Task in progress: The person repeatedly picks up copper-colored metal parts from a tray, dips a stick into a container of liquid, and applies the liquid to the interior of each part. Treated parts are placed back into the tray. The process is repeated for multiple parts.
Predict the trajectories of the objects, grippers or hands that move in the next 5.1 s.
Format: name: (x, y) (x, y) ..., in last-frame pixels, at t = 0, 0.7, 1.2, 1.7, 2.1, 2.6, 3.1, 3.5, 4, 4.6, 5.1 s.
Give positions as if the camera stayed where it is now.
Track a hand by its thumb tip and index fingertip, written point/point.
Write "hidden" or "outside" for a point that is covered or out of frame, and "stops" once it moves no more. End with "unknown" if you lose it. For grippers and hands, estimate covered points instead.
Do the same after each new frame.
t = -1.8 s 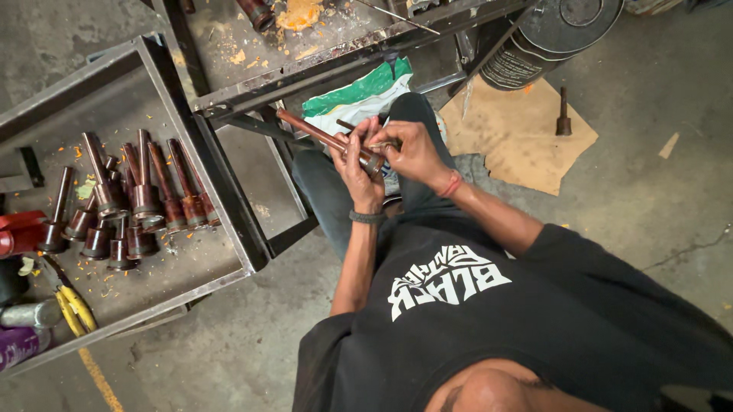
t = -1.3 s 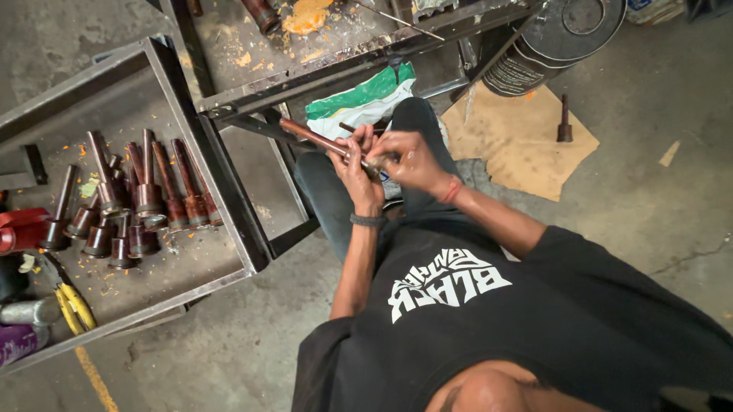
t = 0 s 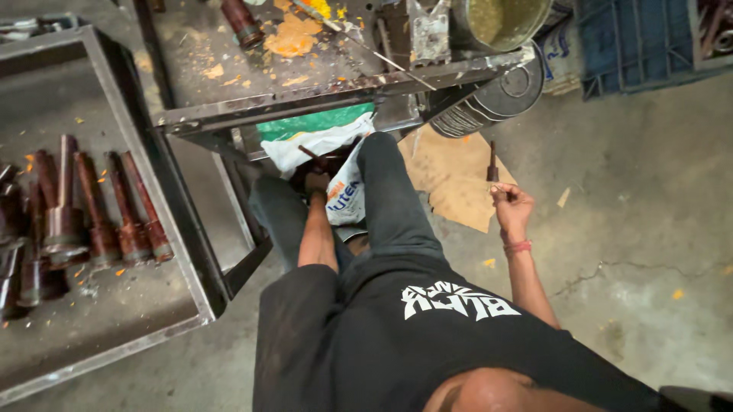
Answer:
copper-colored metal part: (65, 204) (65, 204) (92, 207) (225, 234) (246, 221) (262, 212) (286, 193) (280, 205) (283, 204) (298, 214) (309, 218)
small yellowish rag swab: (495, 189) (441, 163) (416, 183) (332, 239) (319, 214) (332, 209) (346, 203) (350, 209) (354, 216) (359, 223) (374, 205)
left hand: (332, 163)/(325, 170) (136, 219)/(119, 215) (113, 218)/(100, 221) (177, 231)/(202, 231) (237, 197)/(246, 209) (253, 181)/(263, 201) (283, 181)/(291, 178) (276, 180)/(295, 190) (278, 190)/(289, 185) (303, 190)/(306, 202) (275, 206)/(300, 216)
right hand: (494, 188)/(496, 187) (443, 161)/(441, 157) (418, 178)/(415, 172) (336, 233)/(329, 238) (331, 217)/(322, 217) (347, 218)/(333, 211) (352, 206)/(347, 206) (362, 216)/(349, 211) (356, 212)/(349, 208) (363, 222)/(358, 221) (384, 206)/(376, 201)

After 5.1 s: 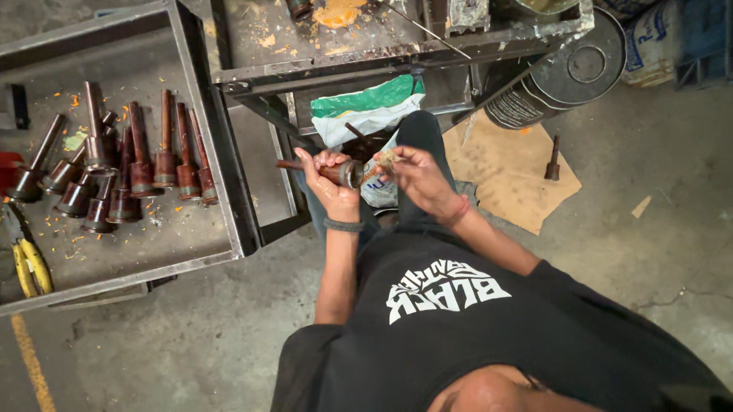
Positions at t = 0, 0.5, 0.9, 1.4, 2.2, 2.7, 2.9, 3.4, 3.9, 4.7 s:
copper-colored metal part: (325, 171) (315, 171) (311, 177) (314, 179) (318, 177) (338, 154) (335, 152) (325, 159) (336, 155) (337, 161)
small yellowish rag swab: (385, 162) (372, 167) (360, 172) (358, 172) (363, 183) (378, 156) (372, 177) (365, 186) (382, 170) (390, 169)
left hand: (294, 154)/(316, 167) (304, 149)/(319, 161) (321, 145)/(323, 171) (321, 150)/(328, 176) (322, 149)/(330, 174) (366, 165)/(341, 149) (360, 157)/(341, 149) (352, 153)/(347, 155) (364, 152)/(361, 156) (361, 152)/(364, 160)
right hand: (394, 165)/(386, 159) (374, 169)/(366, 156) (370, 174)/(360, 166) (370, 174)/(357, 166) (370, 180)/(355, 176) (381, 156)/(377, 151) (373, 172)/(369, 165) (372, 187)/(368, 183) (387, 171)/(383, 166) (393, 165)/(390, 161)

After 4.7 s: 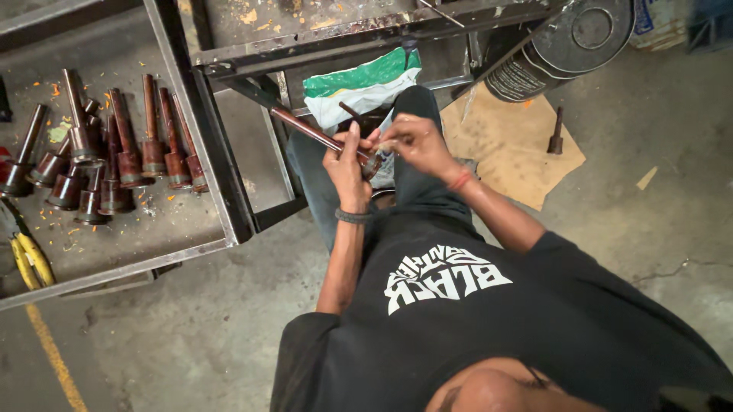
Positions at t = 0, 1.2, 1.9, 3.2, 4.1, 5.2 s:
copper-colored metal part: (152, 130) (152, 130) (152, 130) hidden (137, 117) (114, 148)
small yellowish rag swab: (384, 147) (361, 162) hidden (529, 160) (498, 118) hidden
left hand: (352, 130)/(356, 139) (329, 132)/(334, 130) (324, 136)/(333, 135) (348, 122)/(341, 124) (155, 124)/(136, 114) (115, 130)/(94, 138)
right hand: (387, 143)/(383, 139) (364, 158)/(365, 154) (374, 163)/(365, 158) (529, 158)/(531, 156) (504, 117)/(506, 111) outside

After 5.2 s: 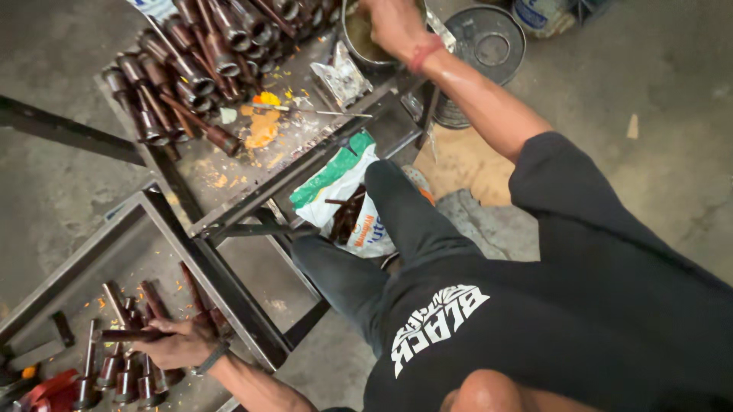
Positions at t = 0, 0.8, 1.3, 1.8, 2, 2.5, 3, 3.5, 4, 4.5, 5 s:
copper-colored metal part: (149, 335) (139, 324) (143, 322) (141, 322) (140, 338) (246, 271) (262, 259) (255, 256) (255, 244) (270, 264) (277, 254)
small yellowish rag swab: hidden (378, 9) hidden hidden hidden (333, 190) (319, 235) (327, 232) (333, 229) hidden hidden
left hand: (150, 319)/(137, 331) (161, 304)/(161, 313) (163, 302)/(163, 311) (164, 301)/(166, 310) (156, 312)/(156, 316) (231, 257)/(253, 255) (257, 232)/(277, 235) (259, 233)/(278, 234) (279, 216)/(278, 217) (287, 228)/(291, 228) (290, 225)/(301, 220)

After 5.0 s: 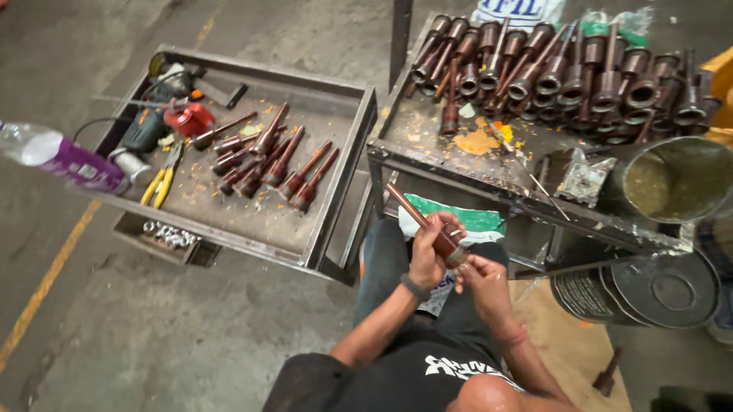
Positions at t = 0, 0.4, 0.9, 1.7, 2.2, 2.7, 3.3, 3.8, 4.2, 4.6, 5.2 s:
copper-colored metal part: (428, 227) (438, 235) (436, 240) (426, 227) (438, 233) (430, 235) (431, 243) (437, 239) (429, 249) (444, 247) (443, 242)
small yellowish rag swab: hidden hidden hidden (492, 261) (478, 256) (473, 263) (471, 264) (470, 264) (468, 269) (465, 275) (458, 273)
left hand: (435, 220)/(443, 226) (456, 221)/(449, 231) (448, 222)/(446, 238) (443, 224)/(440, 232) (464, 234)/(464, 228) (458, 232)/(455, 221) (457, 243)/(454, 229) (450, 235)/(442, 222) (450, 261)/(447, 240) (443, 241)/(456, 227) (443, 261)/(453, 242)
right hand: (458, 265)/(455, 263) (468, 279)/(467, 275) (470, 279)/(468, 273) (496, 276)/(494, 273) (480, 263)/(482, 251) (476, 263)/(475, 256) (459, 278)/(457, 271) (474, 266)/(470, 262) (465, 276)/(464, 270) (468, 275)/(469, 273) (467, 280)/(468, 275)

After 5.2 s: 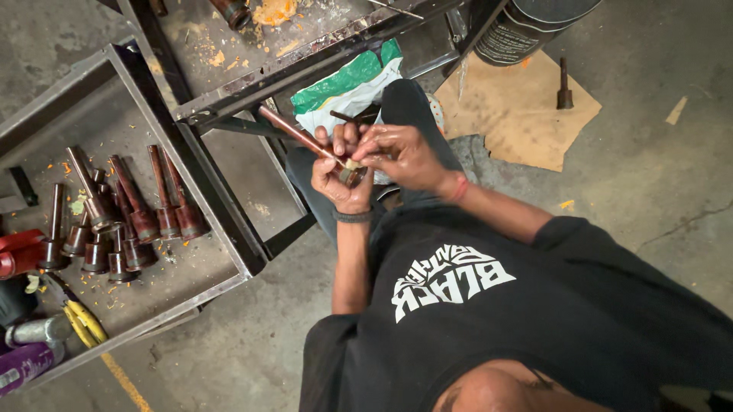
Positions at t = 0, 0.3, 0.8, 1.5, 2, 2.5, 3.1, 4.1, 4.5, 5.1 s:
copper-colored metal part: (316, 147) (312, 149) (315, 128) hidden hidden hidden hidden hidden hidden hidden
copper-colored metal part: (163, 197) (163, 197) (163, 197) (163, 197) (163, 197) (158, 189) (171, 223) (157, 239) stops
small yellowish rag swab: (352, 165) (355, 164) (396, 108) (452, 118) (468, 68) outside outside outside outside outside
left hand: (333, 164)/(325, 138) (327, 169)/(323, 144) (326, 111)/(329, 114) (348, 120)/(345, 115) (300, 174)/(287, 158) (180, 209)/(170, 205) (194, 220)/(172, 224) (179, 225)/(169, 226) stops
right hand: (365, 161)/(361, 159) (361, 164)/(356, 159) (403, 107)/(399, 104) (459, 117)/(459, 112) outside outside outside outside outside outside

